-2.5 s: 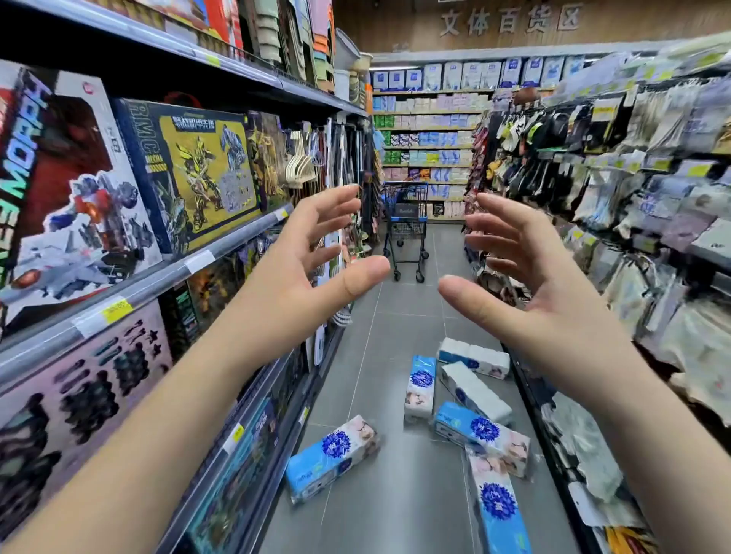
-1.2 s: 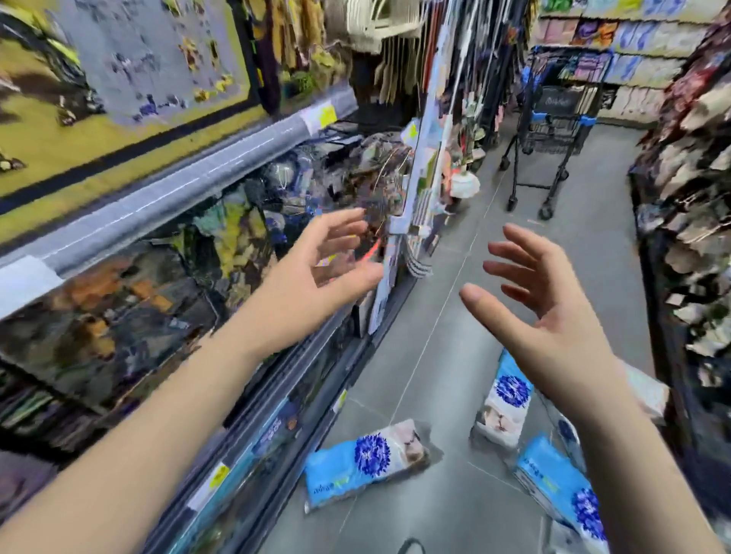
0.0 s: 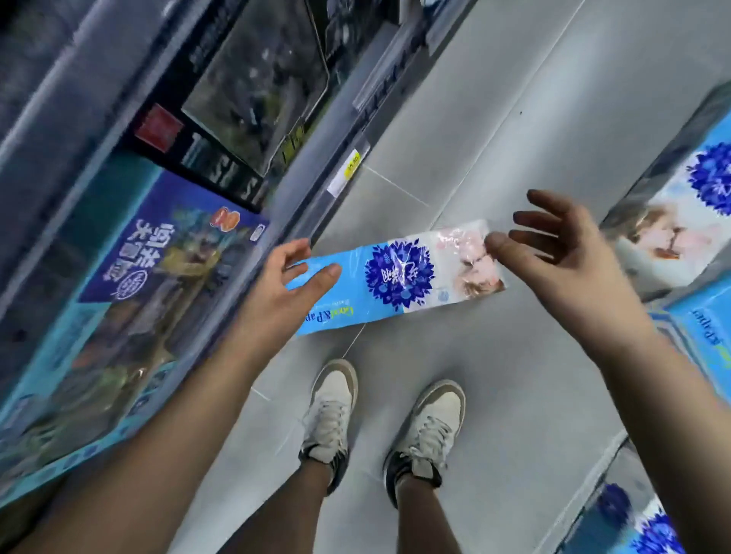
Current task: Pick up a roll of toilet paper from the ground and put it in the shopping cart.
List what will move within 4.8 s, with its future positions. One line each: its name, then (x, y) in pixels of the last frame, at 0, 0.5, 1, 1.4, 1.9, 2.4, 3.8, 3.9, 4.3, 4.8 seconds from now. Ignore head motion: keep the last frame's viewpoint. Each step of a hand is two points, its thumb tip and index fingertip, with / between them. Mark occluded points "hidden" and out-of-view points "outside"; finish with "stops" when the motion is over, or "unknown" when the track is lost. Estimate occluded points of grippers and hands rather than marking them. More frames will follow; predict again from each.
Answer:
blue and white toilet paper pack: (394, 278) (387, 277) (387, 279) (418, 281) (436, 279) (450, 272) (450, 263) (450, 262) (467, 243) (668, 152)
left hand: (343, 271)/(317, 242) (345, 290)/(299, 278) (344, 287)/(296, 281) (376, 273)/(345, 249) (389, 251)/(355, 230) (399, 236)/(365, 216) (390, 265)/(398, 211) (392, 265)/(399, 213) (397, 245)/(412, 179) (544, 135)/outside
right hand: (494, 236)/(527, 191) (449, 249)/(484, 222) (447, 250)/(487, 230) (482, 268)/(528, 256) (506, 260)/(537, 266) (528, 256)/(548, 262) (514, 304)/(554, 254) (518, 307)/(550, 258) (553, 304)/(600, 245) outside

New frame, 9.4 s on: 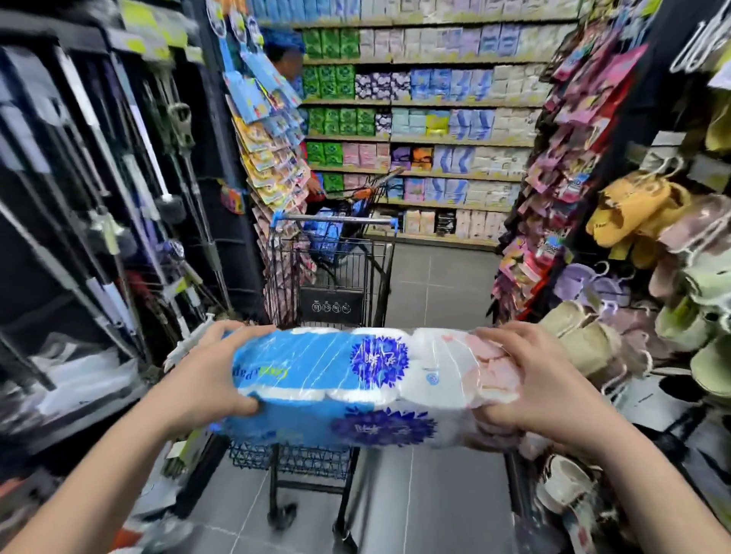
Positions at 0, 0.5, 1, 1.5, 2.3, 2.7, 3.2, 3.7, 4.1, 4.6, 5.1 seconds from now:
blue and white toilet paper pack: (371, 385) (363, 286) (328, 256) (312, 257) (296, 282) (285, 319) (277, 352) (276, 366) (278, 359) (288, 330) (288, 330)
left hand: (256, 408)/(277, 329) (287, 322)/(291, 269) (277, 296)/(260, 263) (287, 308)/(250, 287) (293, 325)/(250, 321) (287, 362)/(241, 363) (280, 390)/(235, 397) (280, 403)/(238, 410) (278, 395)/(242, 401) (256, 312)/(225, 313) (238, 212)/(208, 202)
right hand: (486, 415)/(473, 338) (433, 296)/(419, 254) (381, 255)/(360, 230) (342, 250)/(313, 237) (316, 271)/(283, 261) (310, 302)/(279, 293) (303, 332)/(277, 321) (302, 348)/(276, 335) (300, 344)/(278, 335) (271, 290)/(256, 282) (258, 198)/(240, 182)

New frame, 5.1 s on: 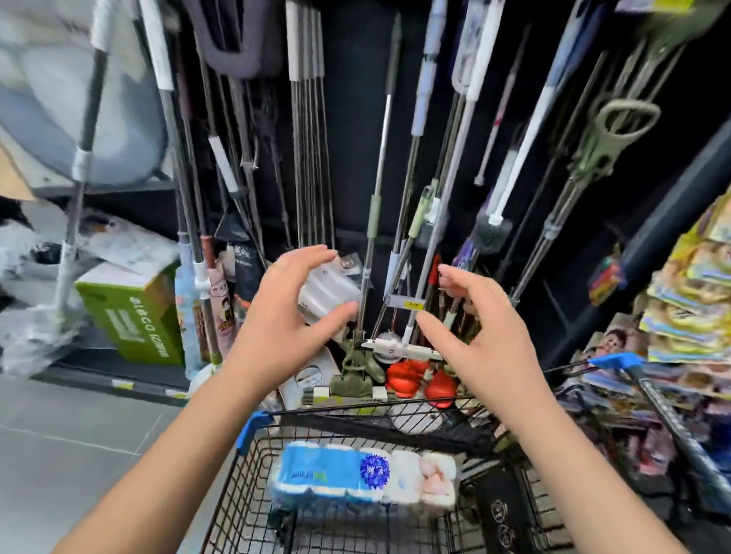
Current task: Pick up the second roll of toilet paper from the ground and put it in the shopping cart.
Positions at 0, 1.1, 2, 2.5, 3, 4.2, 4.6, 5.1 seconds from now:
right hand: (423, 316)/(439, 266) outside unknown

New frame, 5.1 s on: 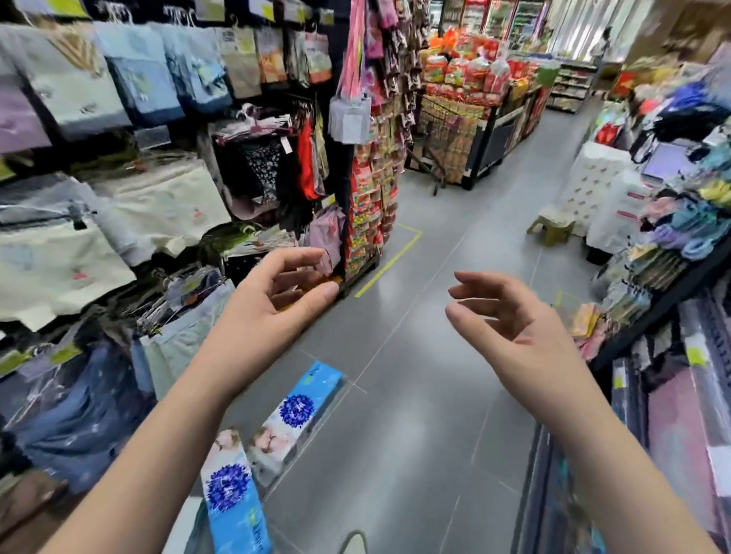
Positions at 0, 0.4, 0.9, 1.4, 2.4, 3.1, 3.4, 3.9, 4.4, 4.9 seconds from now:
blue and white toilet paper pack: (296, 416) (296, 416) (296, 416) (296, 416) (296, 416) (296, 416) (302, 406) (306, 414) (307, 413) (297, 397)
left hand: (331, 292)/(326, 258) (307, 202)/(298, 191) (241, 203)/(225, 198) (233, 189)/(212, 188) (245, 349)/(239, 353) (274, 403)/(265, 409) (273, 411)/(255, 429) (275, 422)/(258, 445) (276, 418)/(264, 439) (269, 409)/(251, 425)
right hand: (455, 309)/(455, 280) (386, 201)/(384, 185) (281, 192)/(274, 179) (261, 174)/(248, 170) (283, 321)/(279, 318) (302, 364)/(301, 359) (305, 365)/(306, 356) (311, 375)/(319, 362) (310, 374)/(319, 368) (310, 364)/(316, 352)

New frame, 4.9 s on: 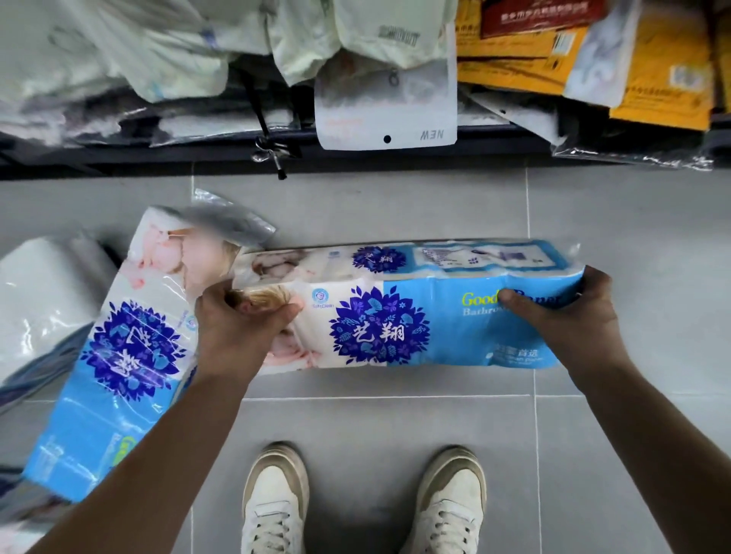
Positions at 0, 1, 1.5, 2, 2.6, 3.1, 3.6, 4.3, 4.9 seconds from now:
blue and white toilet paper pack: (402, 308) (400, 330) (402, 329) hidden hidden hidden hidden hidden hidden
left hand: (302, 304)/(257, 284) (296, 379)/(281, 295) (191, 437)/(160, 256) unknown
right hand: (501, 297)/(550, 271) (504, 378)/(503, 291) (630, 442)/(648, 244) unknown

